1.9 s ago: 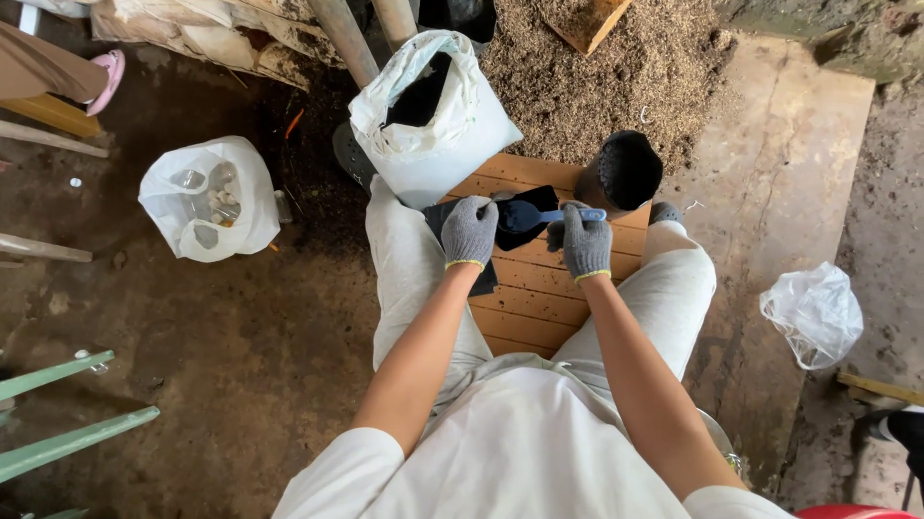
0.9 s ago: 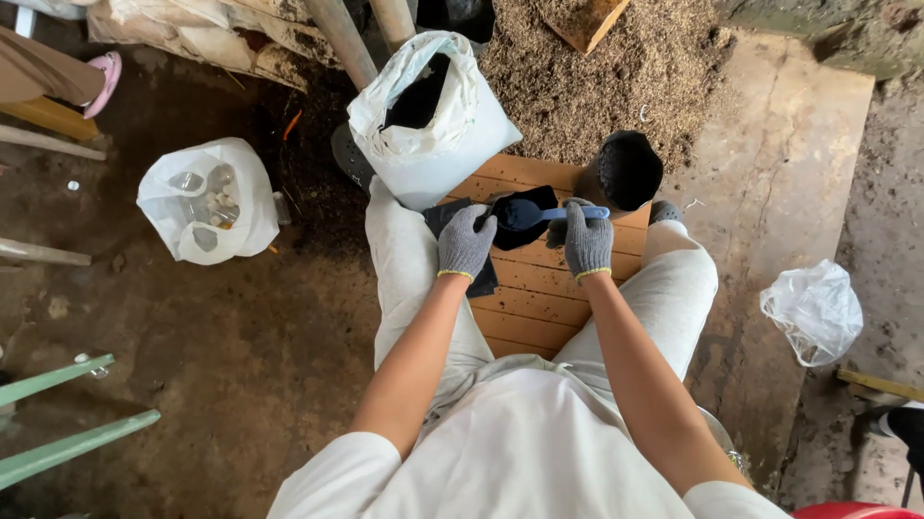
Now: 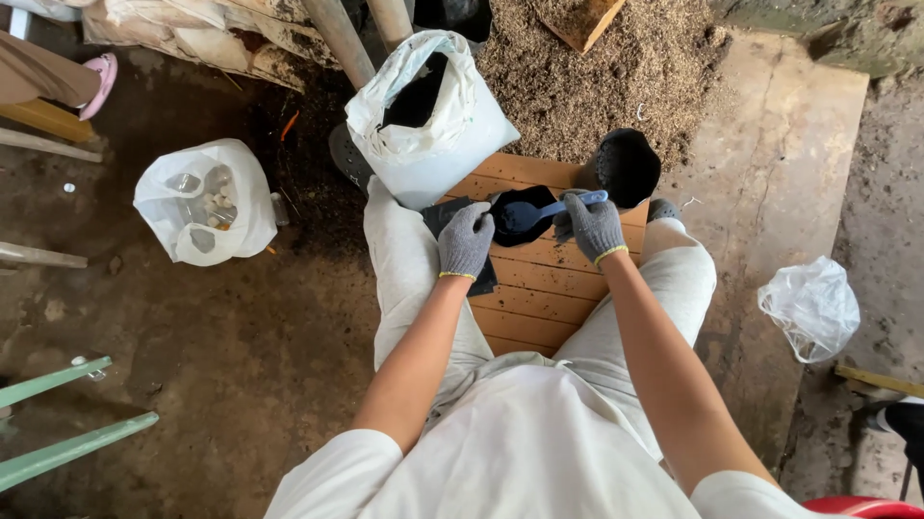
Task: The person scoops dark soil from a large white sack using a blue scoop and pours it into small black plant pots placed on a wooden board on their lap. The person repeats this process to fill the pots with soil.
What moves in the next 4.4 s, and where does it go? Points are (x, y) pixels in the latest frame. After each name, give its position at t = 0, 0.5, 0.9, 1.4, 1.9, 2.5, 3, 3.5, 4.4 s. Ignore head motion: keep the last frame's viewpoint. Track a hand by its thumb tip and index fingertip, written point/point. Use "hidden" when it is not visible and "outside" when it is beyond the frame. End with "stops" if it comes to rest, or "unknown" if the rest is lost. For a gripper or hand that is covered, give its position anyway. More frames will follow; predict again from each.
left hand: (489, 213)/(489, 205) (491, 214)/(491, 205) (491, 214)/(490, 205) (489, 213)/(488, 205) (489, 212)/(489, 205) (487, 213)/(486, 204) (486, 212)/(487, 203) (490, 213)/(493, 206) (520, 228)/(499, 202)
right hand: (548, 198)/(550, 199) (565, 199)/(565, 212) (557, 190)/(556, 201) (566, 192)/(569, 203) (568, 193)/(564, 191) (552, 195)/(547, 192) (549, 201)/(545, 204) (580, 198)/(577, 196) (558, 201)/(558, 198)

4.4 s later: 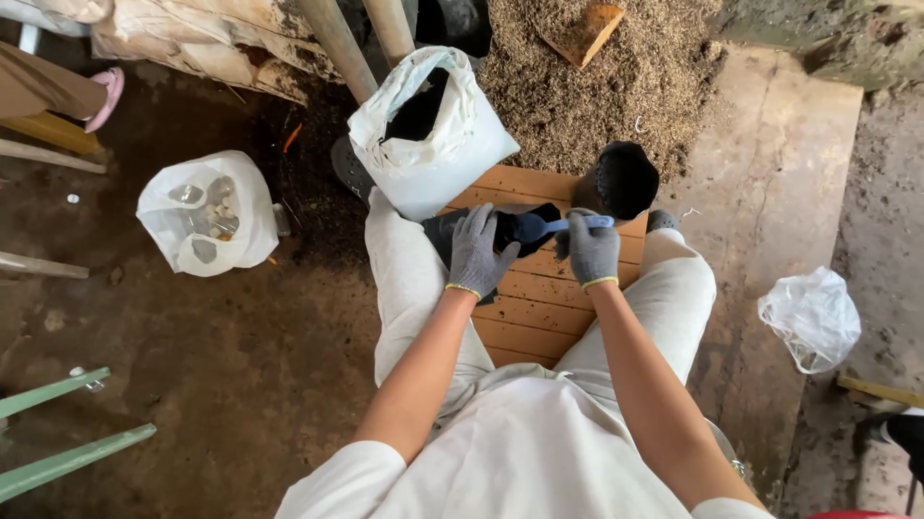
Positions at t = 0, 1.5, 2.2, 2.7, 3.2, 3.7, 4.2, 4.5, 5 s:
blue plastic scoop: (557, 225) (574, 217) (459, 105) (437, 101) (424, 108) (439, 105) (447, 111) (447, 111) (455, 95)
left hand: (518, 242)/(497, 216) (502, 231)/(487, 199) (425, 176)/(388, 152) (426, 164)/(389, 142) (404, 170)/(419, 152) (404, 164)/(416, 142) (418, 163)/(408, 135) (437, 152)/(399, 134) (438, 150)/(398, 132)
right hand: (555, 216)/(555, 213) (607, 205)/(600, 208) (470, 97)/(471, 95) (438, 86)/(451, 111) (427, 89)/(442, 117) (435, 78)/(449, 93) (456, 89)/(451, 99) (461, 85)/(455, 95) (469, 71)/(464, 79)

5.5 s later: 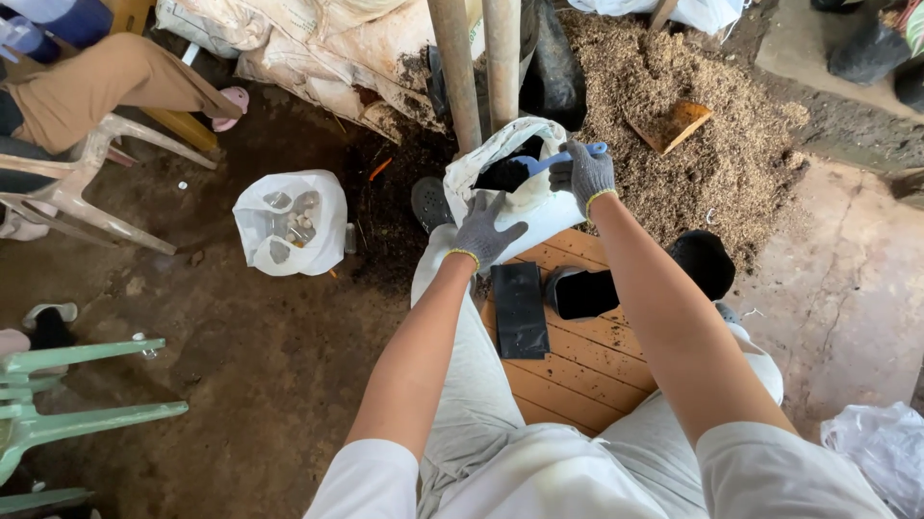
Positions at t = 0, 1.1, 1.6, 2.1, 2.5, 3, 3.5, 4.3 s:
blue plastic scoop: (550, 160) (583, 164) (637, 243) (638, 317) (634, 318) (625, 320) (625, 313) (619, 312)
left hand: (533, 226)/(503, 193) (496, 183)/(488, 172) (542, 238)/(543, 215) (544, 299)/(547, 274) (554, 308)/(556, 280) (547, 311)/(550, 279) (554, 312)/(555, 280) (557, 307)/(555, 275)
right hand: (558, 142)/(556, 148) (614, 148)/(608, 154) (678, 234)/(669, 236) (668, 309)/(661, 313) (651, 311)/(648, 310) (634, 311)/(632, 311) (631, 309)/(628, 306) (631, 304)/(625, 306)

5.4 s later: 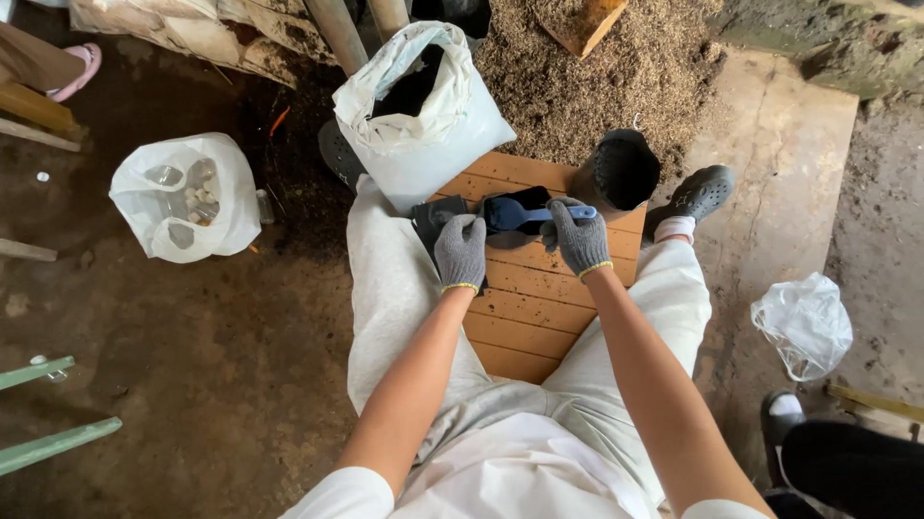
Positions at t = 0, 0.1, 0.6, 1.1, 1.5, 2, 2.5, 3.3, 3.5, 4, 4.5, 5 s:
blue plastic scoop: (536, 215) (543, 218) (565, 227) (555, 215) (542, 205) (550, 229) (545, 220) (555, 211) (555, 212) (567, 207) (502, 101) (434, 72)
left hand: (484, 219)/(477, 219) (483, 219)/(478, 220) (475, 216)/(474, 216) (492, 220)/(481, 202) (477, 211)/(474, 203) (479, 209)/(478, 203) (473, 212)/(477, 203) (472, 212)/(477, 204) (473, 212)/(477, 202) (456, 205)/(463, 191) (398, 137)/(383, 123) (408, 130)/(378, 111)
right hand: (550, 202)/(544, 203) (551, 206)/(552, 208) (572, 210)/(574, 210) (555, 199)/(558, 200) (543, 191)/(545, 192) (557, 210)/(560, 213) (552, 198)/(555, 200) (557, 196)/(558, 197) (562, 196)/(564, 195) (597, 186)/(593, 191) (534, 72)/(521, 89) (433, 59)/(438, 69)

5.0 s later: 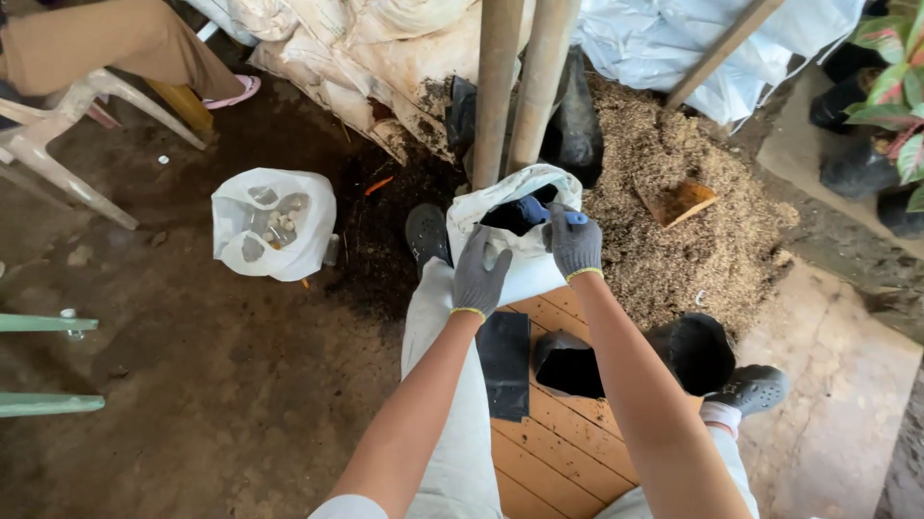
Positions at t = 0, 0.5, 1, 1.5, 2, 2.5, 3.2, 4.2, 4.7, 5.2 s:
blue plastic scoop: (550, 213) (537, 219) (534, 201) (552, 200) (553, 200) (550, 208) (538, 217) (552, 196) (564, 203) (578, 198)
left hand: (510, 252)/(488, 226) (499, 229)/(492, 225) (504, 243)/(493, 238) (503, 232)/(493, 234) (534, 256)/(522, 252) (541, 264)/(532, 249) (549, 273)/(533, 255) (491, 194)/(491, 200) (503, 194)/(500, 200) (508, 194)/(508, 196)
right hand: (554, 204)/(553, 211) (542, 198)/(538, 220) (529, 182)/(537, 204) (568, 170)/(558, 189) (537, 137)/(550, 151) (555, 141)/(557, 158) (542, 163)/(544, 176) (542, 178)/(549, 206) (574, 181)/(563, 196) (599, 173)/(584, 183)

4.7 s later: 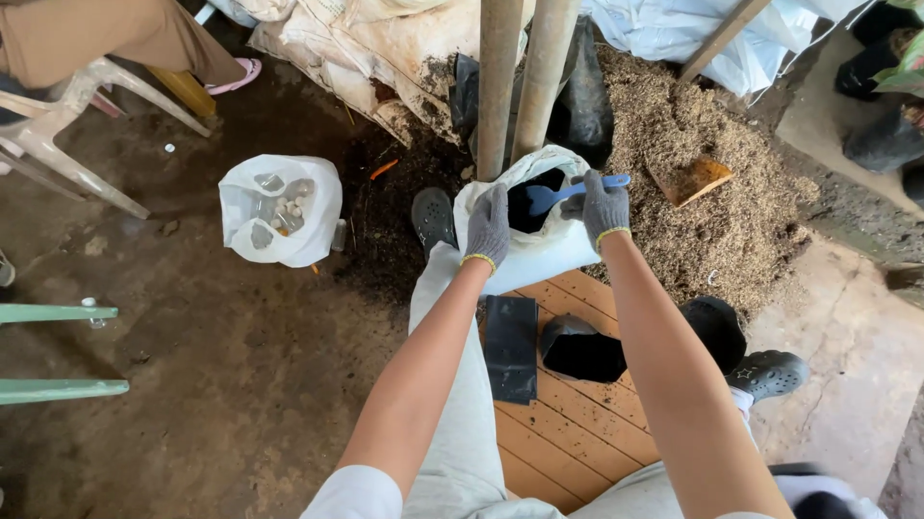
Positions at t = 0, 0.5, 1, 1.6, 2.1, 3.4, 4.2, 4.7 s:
blue plastic scoop: (569, 190) (583, 185) (625, 210) (668, 348) (625, 372) (623, 366) (625, 237) (544, 196)
left hand: (505, 185)/(503, 189) (509, 185)/(511, 185) (524, 192)/(539, 184) (568, 298)/(584, 286) (580, 334)/(574, 313) (566, 322)/(558, 323) (510, 252)/(509, 243) (488, 204)/(490, 200)
right hand: (579, 168)/(568, 183) (605, 160)/(590, 169) (664, 192)/(642, 197) (712, 332)/(703, 333) (623, 382)/(620, 364) (632, 356)/(626, 353) (638, 223)/(634, 223) (552, 180)/(547, 192)

